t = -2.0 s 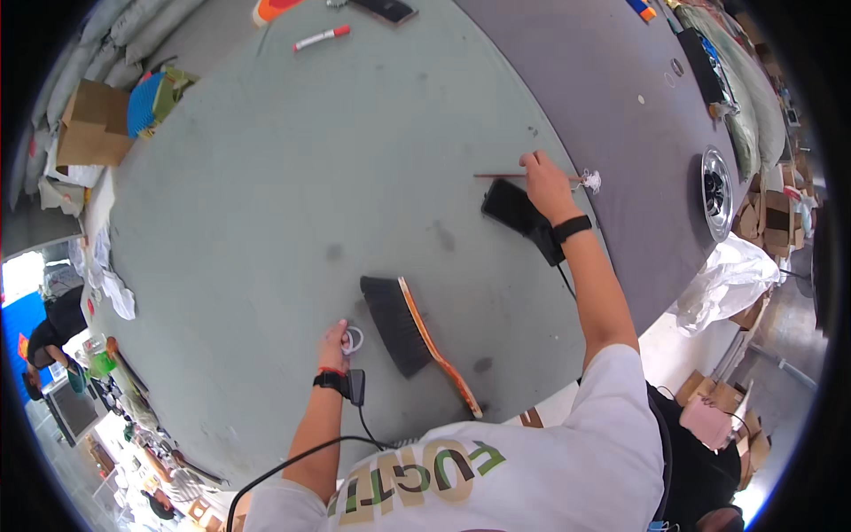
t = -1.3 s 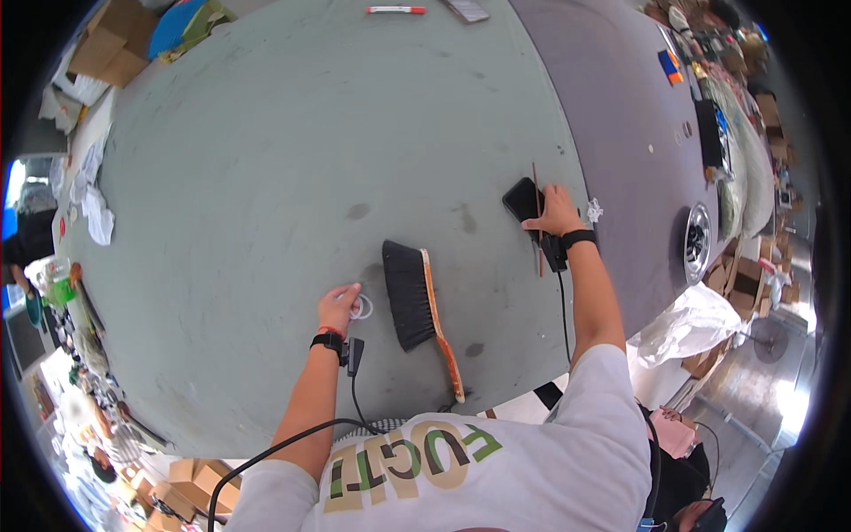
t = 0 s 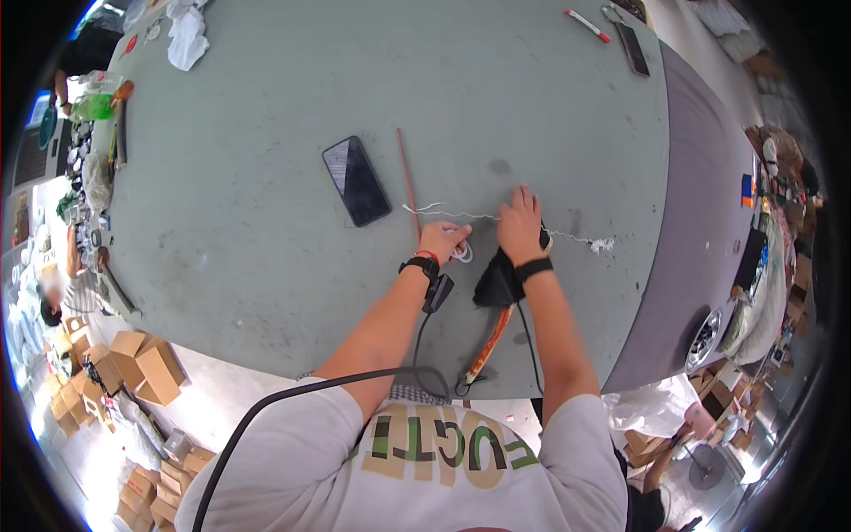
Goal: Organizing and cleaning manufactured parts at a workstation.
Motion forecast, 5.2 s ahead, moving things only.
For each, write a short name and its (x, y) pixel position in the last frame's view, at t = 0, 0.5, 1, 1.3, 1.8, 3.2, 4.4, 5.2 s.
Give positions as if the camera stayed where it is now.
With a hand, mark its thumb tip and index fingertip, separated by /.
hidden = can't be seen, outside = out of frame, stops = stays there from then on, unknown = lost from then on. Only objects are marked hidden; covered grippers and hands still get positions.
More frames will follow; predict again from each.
thin reddish-brown stick: (408, 184) (423, 179) (332, 314) (207, 345) (224, 309) (261, 281) (296, 314) (425, 317)
orange hand brush with black bristles: (505, 293) (505, 293) (505, 293) (513, 281) (572, 335) (595, 400) (587, 198) (680, 268)
bunch of white plastic rings: (461, 250) (430, 239) hidden hidden hidden hidden hidden hidden
left hand: (470, 230)/(464, 239) (446, 229)/(428, 228) (305, 346)/(299, 342) (227, 382)/(222, 378) (235, 353)/(230, 350) (257, 336)/(249, 328) (299, 374)/(290, 367) (418, 382)/(410, 373)
right hand: (509, 211)/(513, 205) (507, 328)/(529, 321) (443, 253)/(459, 226) (474, 339)/(498, 334) (490, 382)/(495, 380) (553, 373)/(555, 373) (540, 251)/(534, 241) (638, 288)/(624, 284)

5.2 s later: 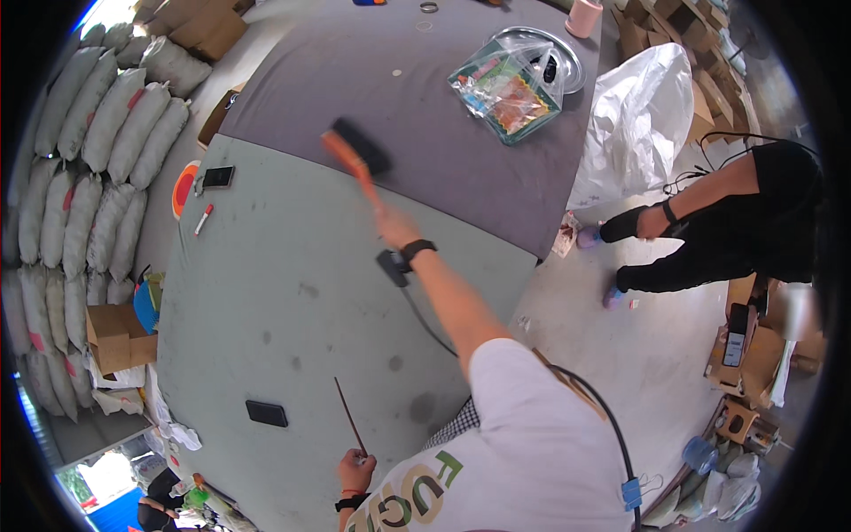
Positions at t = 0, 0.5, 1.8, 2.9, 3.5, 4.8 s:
thin reddish-brown stick: (351, 420) (329, 417) (435, 269) hidden (341, 509) (289, 276)
orange hand brush with black bristles: (359, 160) (569, 272) (434, 215) (434, 215) (434, 215) (437, 17)
steel bowl with black parts: (543, 61) (543, 61) (536, 29) (370, 325) (283, 476) (240, 430)
left hand: (370, 459)/(363, 458) (363, 433)/(367, 442) (488, 279)/(493, 290) (419, 370)/(430, 372) (323, 488)/(335, 478) (315, 276)/(320, 286)
right hand: (385, 214)/(389, 224) (535, 315)/(535, 320) (568, 63)/(568, 71) (454, 224)/(453, 234) (535, 248)/(536, 245) (467, 30)/(475, 46)

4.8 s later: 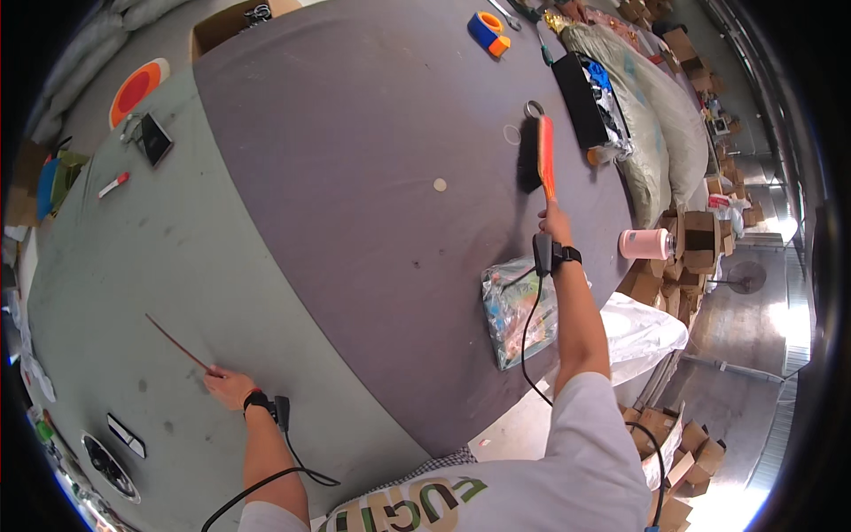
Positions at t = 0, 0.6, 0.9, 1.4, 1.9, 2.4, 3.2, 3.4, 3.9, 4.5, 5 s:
thin reddish-brown stick: (183, 348) (175, 358) (176, 353) (172, 360) (176, 356) (178, 356) (176, 352) (182, 350) (178, 362) (160, 441) (156, 431)
orange hand brush with black bristles: (543, 166) (444, 173) (468, 176) (468, 176) (468, 176) (468, 176) (453, 222) (477, 212) (470, 296) (375, 161) (160, 289)
left hand: (212, 369)/(214, 375) (204, 380)/(202, 386) (203, 378)/(203, 386) (199, 384)/(198, 393) (201, 382)/(198, 389) (207, 384)/(207, 390) (209, 374)/(209, 381) (212, 371)/(213, 378) (209, 366)/(212, 373) (202, 427)/(204, 430) (208, 425)/(208, 427)
right hand: (552, 203)/(540, 222) (483, 208)/(476, 232) (518, 147)/(529, 138) (557, 122)/(561, 126) (522, 126)/(527, 122) (528, 146)/(537, 146) (491, 257)/(491, 251) (507, 258)/(511, 255) (523, 320)/(529, 319) (404, 196)/(406, 197) (198, 332)/(202, 314)

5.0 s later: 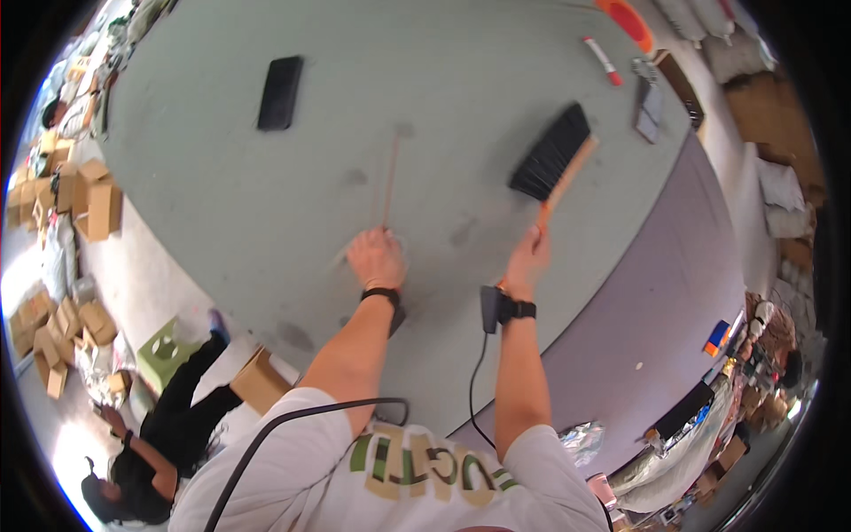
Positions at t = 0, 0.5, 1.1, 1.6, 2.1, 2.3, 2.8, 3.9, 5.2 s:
thin reddish-brown stick: (390, 189) (377, 187) outside outside outside (350, 36) (399, 39) outside outside
orange hand brush with black bristles: (553, 170) (521, 239) (521, 239) (521, 239) (521, 239) (521, 239) (521, 239) (520, 233) (242, 386)
bunch of white plastic rings: (398, 247) (395, 248) outside outside outside outside hidden hidden hidden
left hand: (391, 237)/(385, 235) (386, 227)/(377, 230) outside outside (415, 25)/(404, 23) (370, 45)/(370, 42) (428, 62)/(427, 48) (476, 273)/(466, 243) (281, 377)/(285, 373)
right hand: (532, 233)/(538, 224) (537, 313)/(555, 317) (533, 315)/(553, 319) (535, 314)/(556, 323) (541, 315)/(561, 324) (529, 308)/(551, 315) (530, 314)/(553, 319) (533, 311)/(555, 317) (528, 304)/(549, 306)

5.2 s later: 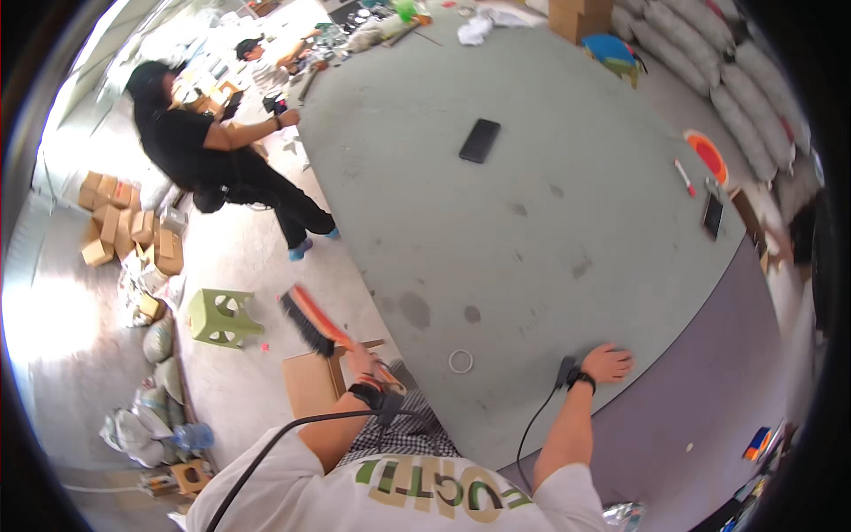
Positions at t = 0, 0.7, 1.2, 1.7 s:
orange hand brush with black bristles: (323, 329) (485, 369) (577, 363) hidden
left hand: (364, 343)/(368, 343) (329, 378)/(332, 367) (273, 364)/(277, 359) (102, 246)/(99, 239)
right hand: (609, 343)/(624, 350) (434, 434)/(438, 443) (498, 392)/(500, 389) (448, 290)/(457, 276)

